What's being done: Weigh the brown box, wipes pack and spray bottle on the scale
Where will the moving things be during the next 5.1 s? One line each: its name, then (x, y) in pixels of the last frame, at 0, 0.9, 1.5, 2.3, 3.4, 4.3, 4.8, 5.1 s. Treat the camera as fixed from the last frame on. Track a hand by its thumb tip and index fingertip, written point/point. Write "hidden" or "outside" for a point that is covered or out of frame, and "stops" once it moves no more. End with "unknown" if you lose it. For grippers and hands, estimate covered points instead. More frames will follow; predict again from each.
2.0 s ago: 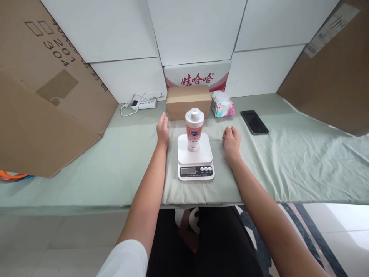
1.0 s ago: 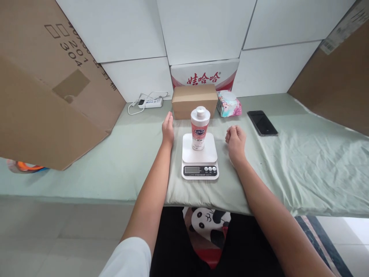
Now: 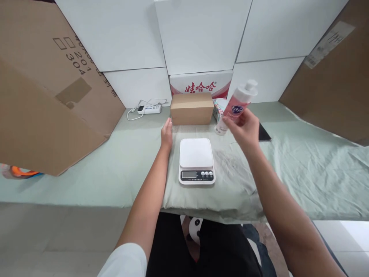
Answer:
pink and white bottle: (236, 108) (240, 115) stops
small brown cardboard box: (192, 109) (192, 109) (192, 109) (203, 125) (200, 138) (187, 99) (188, 108) (185, 108)
left hand: (170, 120)/(170, 116) (170, 120)/(170, 116) (173, 120)/(172, 115) (166, 152)/(168, 136) (160, 167)/(159, 149) (156, 112)/(160, 107) (166, 114)/(164, 111) (160, 115)/(156, 112)
right hand: (221, 120)/(226, 117) (232, 123)/(244, 112) (205, 115)/(208, 107) (227, 145)/(240, 120) (242, 156)/(250, 134) unknown

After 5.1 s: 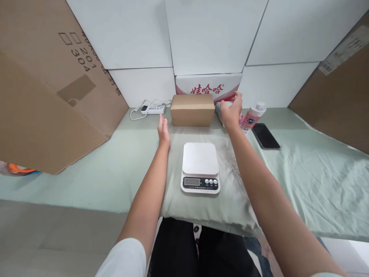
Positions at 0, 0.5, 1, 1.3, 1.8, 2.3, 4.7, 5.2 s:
teal and pink wipes pack: (221, 112) (224, 115) (218, 108) (210, 101) (193, 153) (194, 153) hidden (224, 117)
right hand: (222, 104)/(232, 92) (221, 115)/(231, 106) unknown

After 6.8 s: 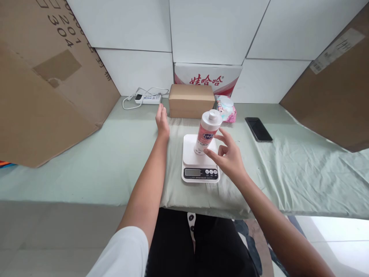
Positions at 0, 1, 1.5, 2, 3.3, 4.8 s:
pink and white bottle: (207, 132) (255, 104) stops
small brown cardboard box: (191, 101) (191, 101) (191, 101) (192, 100) (208, 136) (193, 100)
left hand: (162, 104)/(159, 101) (164, 108)/(161, 102) (167, 106)/(165, 101) (174, 105)/(172, 100) (173, 161)/(168, 144) (173, 106)/(169, 102)
right hand: (203, 149)/(215, 127) (244, 110)/(252, 107) (223, 115)/(231, 105) (209, 98)/(208, 93) (234, 160)/(235, 144) (204, 110)/(208, 97)

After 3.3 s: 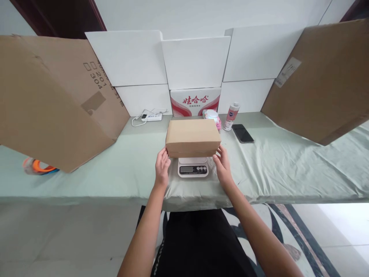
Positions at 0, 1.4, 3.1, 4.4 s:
small brown cardboard box: (193, 138) (184, 115) stops
teal and pink wipes pack: (213, 118) (213, 118) (206, 137) (194, 142)
left hand: (169, 157)/(166, 147) (170, 120)/(167, 118) (178, 127)/(164, 118) (161, 128)/(164, 128)
right hand: (214, 154)/(216, 143) (194, 121)/(197, 112) (206, 137)/(206, 126) (195, 143)/(196, 128)

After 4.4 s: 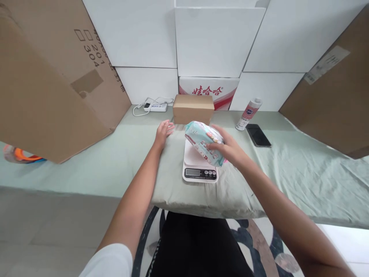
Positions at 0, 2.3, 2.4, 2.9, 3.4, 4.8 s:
pink and white bottle: (249, 114) (249, 114) (249, 114) (249, 114) (253, 111) (205, 135)
teal and pink wipes pack: (205, 143) (224, 114) (220, 116) (226, 115) stops
right hand: (207, 145)/(209, 125) (219, 109)/(225, 106) (216, 109)/(224, 108) (249, 116)/(265, 108) (239, 117)/(245, 117) (197, 142)/(202, 136)

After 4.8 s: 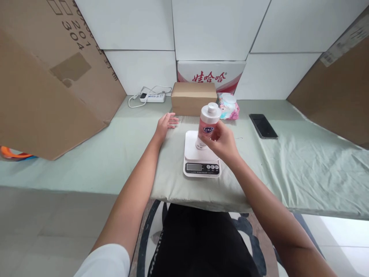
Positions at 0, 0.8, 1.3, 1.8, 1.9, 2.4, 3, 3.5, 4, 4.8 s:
pink and white bottle: (208, 127) (255, 98) stops
small brown cardboard box: (194, 99) (194, 99) (194, 99) (197, 93) (203, 91) (208, 132) (209, 131) (193, 95) stops
left hand: (169, 111)/(175, 115) (171, 112)/(176, 116) (166, 106)/(166, 104) (171, 94)/(174, 93) (172, 102)/(174, 96) (174, 146)/(174, 131) (166, 148)/(169, 133) (162, 98)/(168, 97) (160, 104)/(157, 100) (176, 103)/(173, 95)
right hand: (198, 135)/(204, 129) (245, 102)/(252, 99) (240, 97)/(243, 89) (222, 90)/(223, 81) (229, 96)/(231, 82) (240, 139)/(242, 120) (244, 150)/(247, 131) (214, 101)/(222, 87) (218, 99)/(230, 86) (230, 105)/(230, 101)

